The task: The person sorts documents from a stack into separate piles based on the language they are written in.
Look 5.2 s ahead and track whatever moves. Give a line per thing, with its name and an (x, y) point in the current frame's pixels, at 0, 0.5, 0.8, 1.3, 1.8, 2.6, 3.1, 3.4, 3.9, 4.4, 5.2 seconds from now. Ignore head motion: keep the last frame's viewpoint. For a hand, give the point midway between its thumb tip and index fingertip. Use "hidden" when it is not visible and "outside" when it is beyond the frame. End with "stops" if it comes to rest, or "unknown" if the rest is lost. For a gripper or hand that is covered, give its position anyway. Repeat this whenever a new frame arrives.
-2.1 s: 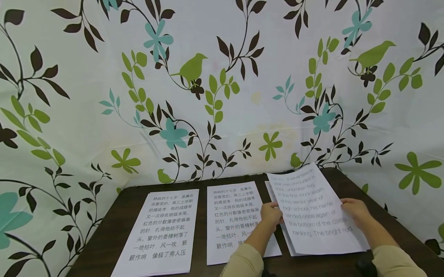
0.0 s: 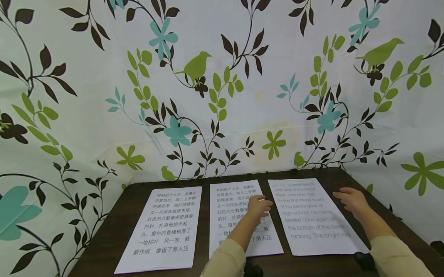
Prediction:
left hand: (268, 202) (252, 195) (239, 192) (220, 191) (208, 198) (206, 213) (208, 213) (209, 212) (207, 210) (210, 217) (201, 215)
right hand: (342, 193) (319, 184) (304, 182) (284, 181) (273, 187) (268, 208) (267, 208) (266, 206) (267, 208) (268, 215) (263, 211)

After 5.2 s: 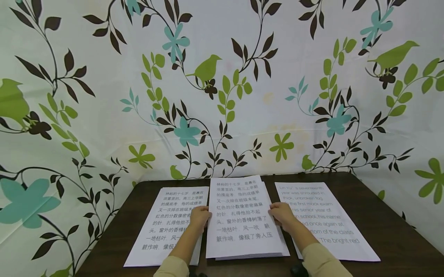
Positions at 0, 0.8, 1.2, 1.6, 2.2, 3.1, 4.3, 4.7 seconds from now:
white sheet with Chinese text: (241, 216) (225, 201) (216, 200) (199, 201) (185, 205) (173, 219) (173, 224) (174, 224)
left hand: (208, 214) (191, 201) (181, 199) (165, 200) (149, 205) (139, 220) (139, 218) unknown
right hand: (269, 213) (253, 199) (243, 197) (228, 198) (213, 203) (201, 220) (198, 223) (197, 222)

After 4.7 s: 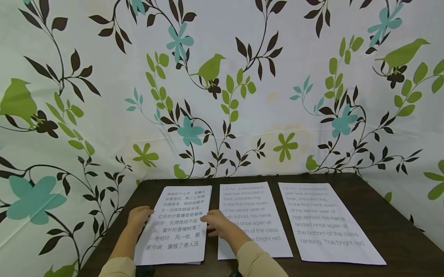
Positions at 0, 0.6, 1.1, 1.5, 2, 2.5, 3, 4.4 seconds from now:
right hand: (200, 221) (211, 214) (227, 206) (243, 201) (260, 200) (273, 208) (278, 212) (276, 219)

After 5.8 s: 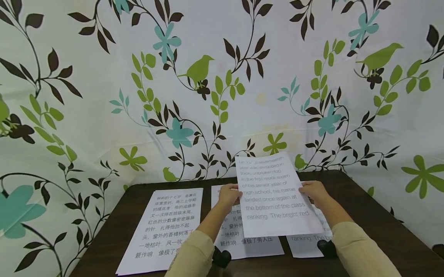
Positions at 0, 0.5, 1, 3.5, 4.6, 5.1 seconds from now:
white sheet with English text: (273, 193) (291, 193) (304, 194) (314, 218) stops
left hand: (240, 192) (257, 191) (269, 193) (279, 212) (249, 196) (226, 193)
right hand: (301, 191) (321, 191) unknown

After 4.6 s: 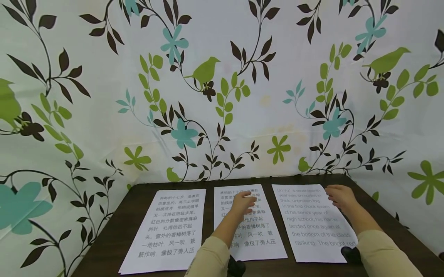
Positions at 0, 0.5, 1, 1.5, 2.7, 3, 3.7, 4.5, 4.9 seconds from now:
white sheet with Chinese text: (246, 222) (246, 222) (246, 222) (246, 222) (245, 223) (246, 225) (244, 218) (226, 201) (210, 200)
left hand: (253, 198) (230, 195) (211, 200) (211, 210) (212, 215) (214, 218) (211, 213) (191, 197) (176, 196)
right hand: (328, 189) (304, 186) (286, 191) (275, 205) (272, 215) (271, 219) (269, 213) (252, 196) (237, 194)

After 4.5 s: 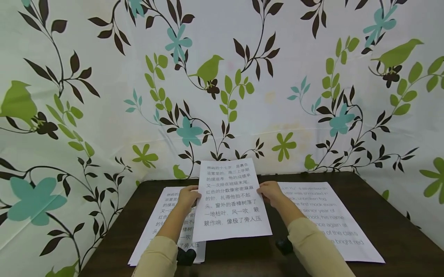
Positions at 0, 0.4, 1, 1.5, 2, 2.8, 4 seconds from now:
white sheet with Chinese text: (230, 198) (215, 197) (194, 198) (185, 203) (179, 208) (177, 219) hidden
left hand: (196, 193) (182, 192) (161, 191) (150, 197) (146, 200) (144, 211) unknown
right hand: (256, 193) (241, 191) (221, 193) (210, 200) (204, 204) (198, 214) unknown

